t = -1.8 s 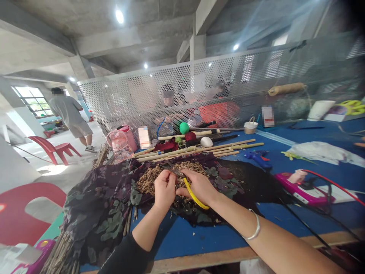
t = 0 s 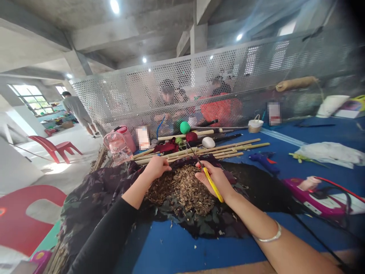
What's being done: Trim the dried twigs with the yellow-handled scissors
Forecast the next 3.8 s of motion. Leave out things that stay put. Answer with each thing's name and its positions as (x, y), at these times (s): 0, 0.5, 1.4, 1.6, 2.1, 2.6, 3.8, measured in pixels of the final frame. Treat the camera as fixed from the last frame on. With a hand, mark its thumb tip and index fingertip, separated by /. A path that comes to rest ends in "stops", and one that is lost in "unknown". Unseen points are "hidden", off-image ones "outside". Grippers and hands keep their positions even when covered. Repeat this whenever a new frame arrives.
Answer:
yellow-handled scissors: (206, 172) (205, 173) (201, 176) (198, 179) (196, 179) (192, 184) (188, 189)
left hand: (171, 168)/(168, 167) (173, 174)/(175, 172) (171, 178)/(170, 172) (173, 181)/(172, 182) (170, 178)/(170, 174) (173, 174)/(172, 177) (178, 179)/(178, 179)
right hand: (196, 174)/(197, 168) (195, 173)/(196, 168) (192, 178)/(192, 171) (189, 181)/(189, 172) (188, 182)/(189, 172) (184, 192)/(187, 172) (180, 195)/(183, 176)

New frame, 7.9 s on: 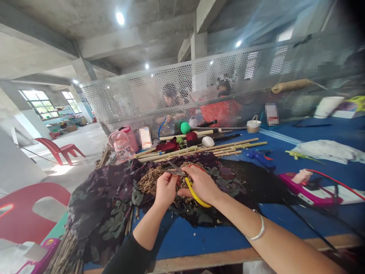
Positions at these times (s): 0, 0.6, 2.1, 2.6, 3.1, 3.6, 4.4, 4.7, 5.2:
yellow-handled scissors: (188, 182) (188, 181) (188, 182) (187, 182) (193, 170) (193, 172) (191, 178) (195, 173) (196, 174)
small dried twig: hidden hidden hidden hidden hidden hidden (176, 175) (184, 177) (183, 177)
left hand: (178, 172)/(180, 176) (174, 171)/(176, 176) (175, 173)/(178, 173) (173, 174)/(176, 178) (172, 183)/(171, 184) (178, 189)/(179, 192) (177, 171)/(177, 177) (185, 177)/(184, 184) (185, 176)/(184, 183)
right hand: (179, 191)/(181, 170) (181, 185)/(183, 173) (179, 191)/(180, 170) (179, 189)/(181, 174) (187, 177)/(191, 162) (186, 173)/(189, 161) (185, 179)/(184, 169) stops

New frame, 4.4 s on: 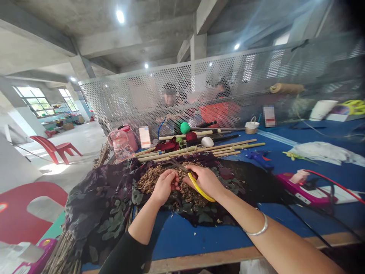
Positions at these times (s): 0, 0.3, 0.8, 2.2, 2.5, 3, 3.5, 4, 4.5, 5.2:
small dried twig: (176, 174) (184, 177) (184, 176) (172, 173) (172, 171) (172, 173) (172, 172) (170, 172) (170, 173) hidden
left hand: (177, 171)/(178, 177) (186, 176)/(185, 184) (186, 176)/(185, 183) (176, 172)/(178, 175) (177, 171)/(178, 174) (176, 173)/(179, 176) (174, 173)/(176, 180) (175, 171)/(176, 172) (174, 175)/(176, 180) (171, 177)/(171, 179)
right hand: (185, 179)/(185, 169) (186, 176)/(184, 168) (184, 178)/(185, 167) (180, 189)/(182, 171) (181, 187)/(181, 170) (179, 189)/(181, 171) (180, 188)/(182, 174) (180, 189)/(182, 172) (179, 189)/(184, 174) (188, 188)/(189, 170)

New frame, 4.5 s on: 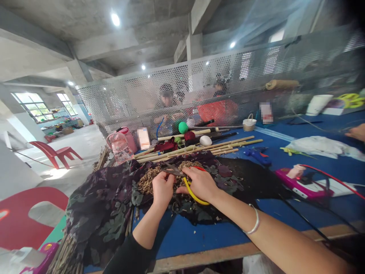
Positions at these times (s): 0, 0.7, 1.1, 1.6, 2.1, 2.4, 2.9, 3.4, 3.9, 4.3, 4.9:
yellow-handled scissors: (186, 181) (192, 177) (199, 167) (199, 168) (201, 164) (200, 165) (196, 170) (188, 178) stops
left hand: (172, 175)/(175, 180) (170, 177)/(170, 179) (191, 195)/(191, 180) (166, 176)/(169, 173) (193, 186)/(196, 185) (193, 188)/(196, 188) (178, 170)/(179, 171) (178, 172)/(181, 176) (176, 173)/(180, 177) stops
right hand: (178, 188)/(182, 173) (187, 187)/(187, 169) (191, 170)/(194, 159) (190, 171)/(192, 161) (193, 166)/(196, 156) (192, 166)/(195, 157) (188, 175)/(190, 162) (181, 192)/(182, 169) (180, 189)/(181, 172) (181, 185)/(183, 175) (181, 188)/(183, 172)

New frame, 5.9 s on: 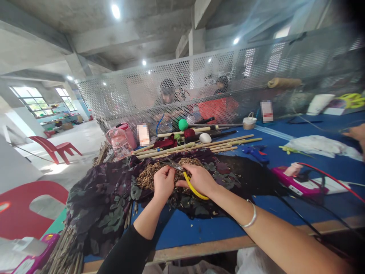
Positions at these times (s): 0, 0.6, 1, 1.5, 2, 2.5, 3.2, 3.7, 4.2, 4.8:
yellow-handled scissors: (186, 176) (187, 174) (189, 171) (185, 175) (186, 177) (186, 176) (204, 158) (200, 161) (199, 162) (201, 160)
left hand: (173, 168)/(177, 173) (174, 166)/(175, 167) (172, 167)/(172, 167) (175, 169)/(175, 167) (174, 170)/(176, 171) (174, 170)/(176, 172) (166, 169)/(168, 172) (183, 182)/(186, 179) (164, 170)/(166, 166) (177, 170)/(179, 171)
right hand: (178, 183)/(181, 169) (179, 178)/(182, 167) (180, 177)/(184, 162) (176, 188)/(181, 166) (177, 186)/(181, 169) (178, 182)/(183, 172) (194, 160)/(196, 153) (191, 163)/(193, 155) (190, 164)/(192, 157) (192, 161)/(194, 156)

